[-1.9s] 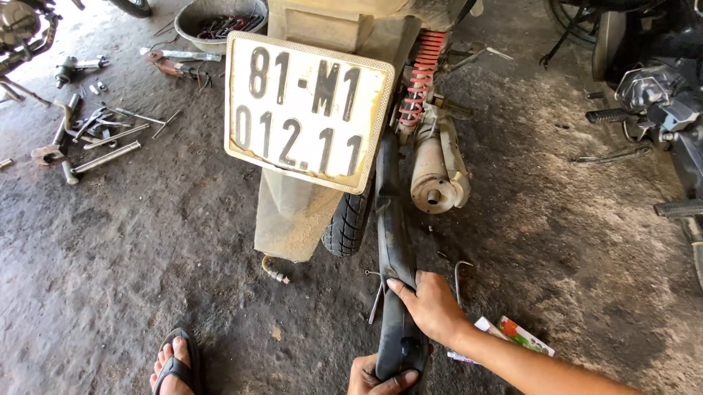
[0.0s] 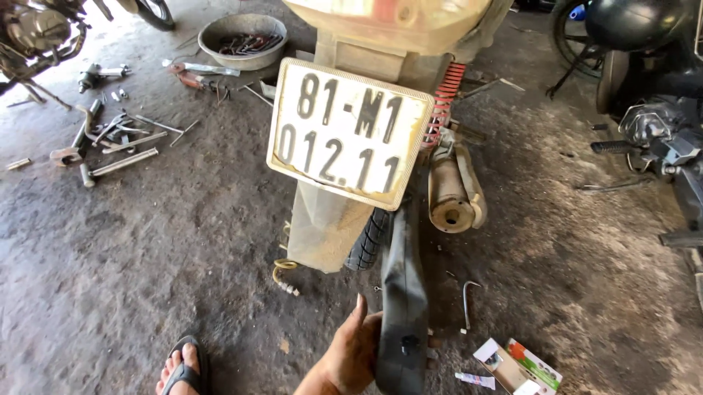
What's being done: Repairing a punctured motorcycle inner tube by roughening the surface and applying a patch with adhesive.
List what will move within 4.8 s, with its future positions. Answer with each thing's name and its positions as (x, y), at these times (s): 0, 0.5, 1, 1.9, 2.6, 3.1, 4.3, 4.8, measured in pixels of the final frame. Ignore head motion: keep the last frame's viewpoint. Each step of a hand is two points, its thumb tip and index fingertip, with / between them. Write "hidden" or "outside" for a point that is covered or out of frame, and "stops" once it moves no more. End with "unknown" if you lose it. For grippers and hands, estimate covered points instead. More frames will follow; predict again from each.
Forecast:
black rubber inner tube: (403, 294) (414, 294) (414, 294) (414, 293) (415, 293) (415, 294) stops
left hand: (358, 294)/(424, 315) (397, 293)/(438, 303) (395, 303)/(426, 304) (394, 301)/(426, 304) (396, 302)/(428, 304) (395, 304)/(427, 307) (395, 307)/(429, 310) (399, 309)/(431, 315)

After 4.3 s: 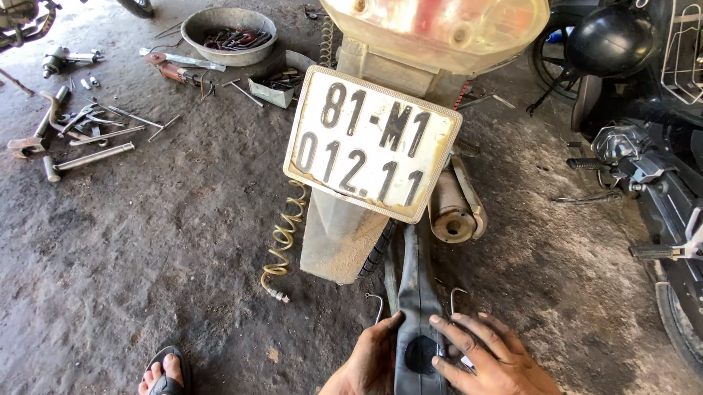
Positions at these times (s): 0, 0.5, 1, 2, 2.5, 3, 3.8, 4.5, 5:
right hand: (444, 374)/(436, 362) (444, 371)/(441, 363) (441, 369)/(434, 360) (447, 376)/(453, 375) (451, 379)/(442, 361) (440, 385)/(439, 344) (433, 378)/(414, 364) (446, 383)/(440, 351) (442, 386)/(441, 344)

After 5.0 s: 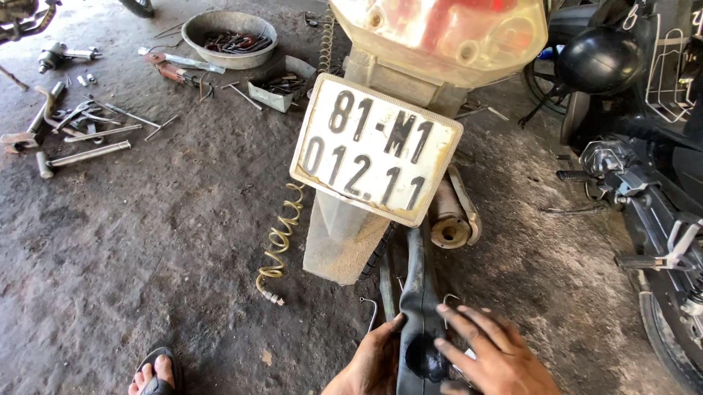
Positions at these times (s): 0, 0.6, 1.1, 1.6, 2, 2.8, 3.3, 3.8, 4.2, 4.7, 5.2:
right hand: (441, 386)/(440, 345) (436, 377)/(441, 335) (429, 384)/(428, 340) (430, 384)/(423, 358) (445, 384)/(444, 341) (430, 385)/(429, 339) (440, 373)/(422, 352) (432, 384)/(428, 340) (434, 383)/(433, 351) (451, 360)/(438, 348) (437, 378)/(439, 344)

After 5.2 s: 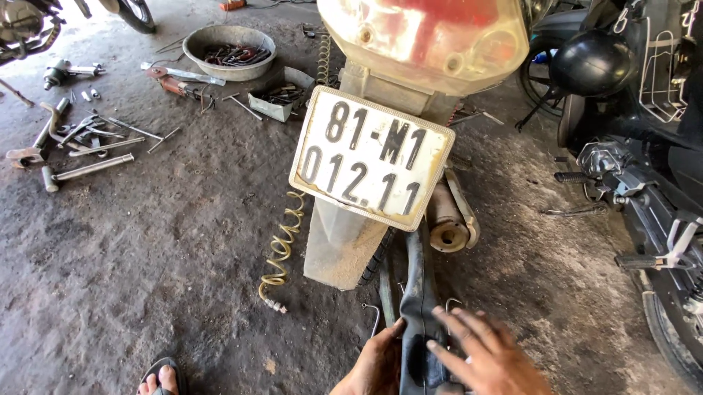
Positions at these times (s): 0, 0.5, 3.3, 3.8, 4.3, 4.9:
black rubber inner tube: (420, 308) (418, 307) (402, 259) stops
small glue tube: hidden hidden hidden hidden (433, 352) (460, 376)
open small cardboard box: hidden hidden (513, 331) (513, 331) (513, 331) (499, 360)
right hand: (436, 380)/(437, 347) (435, 385)/(432, 348) (449, 343)/(448, 331) (451, 342)/(449, 331) (447, 358)/(445, 351) (478, 384)/(479, 377)

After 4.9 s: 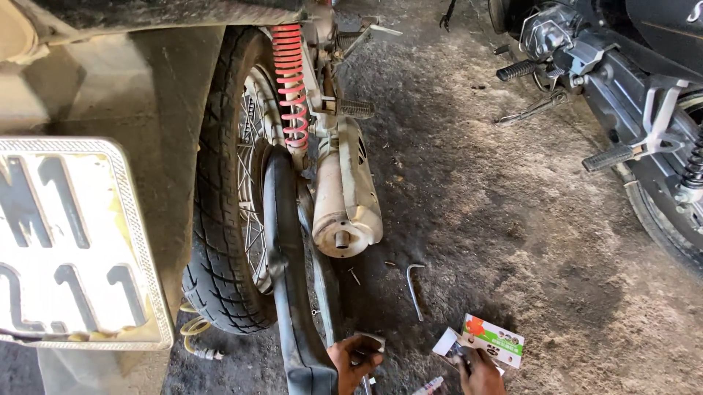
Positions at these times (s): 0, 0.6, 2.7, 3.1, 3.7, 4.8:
open small cardboard box: (464, 352) (472, 346) (427, 340) (441, 345) stops
right hand: (456, 363)/(457, 351) (461, 353)/(471, 339) (422, 344)/(424, 332) (389, 375)/(393, 343) (380, 382)/(386, 343) (400, 366)/(400, 353)

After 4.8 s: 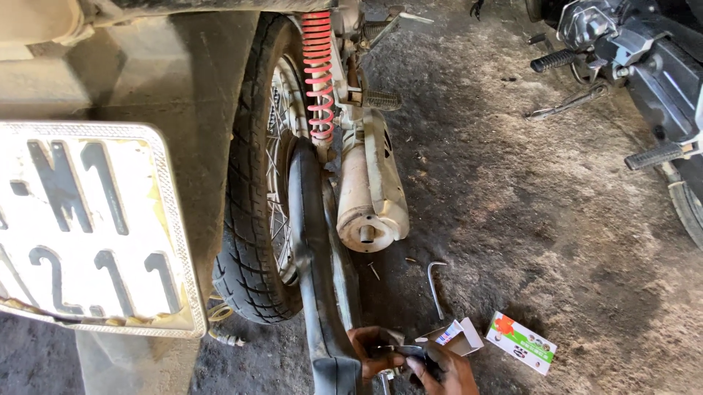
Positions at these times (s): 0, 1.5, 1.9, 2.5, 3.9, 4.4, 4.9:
foil-backed patch sheet: (406, 351) (371, 343) (416, 352) (410, 357) hidden hidden (451, 369)
metal scissors: hidden hidden hidden (416, 350) hidden hidden (544, 381)

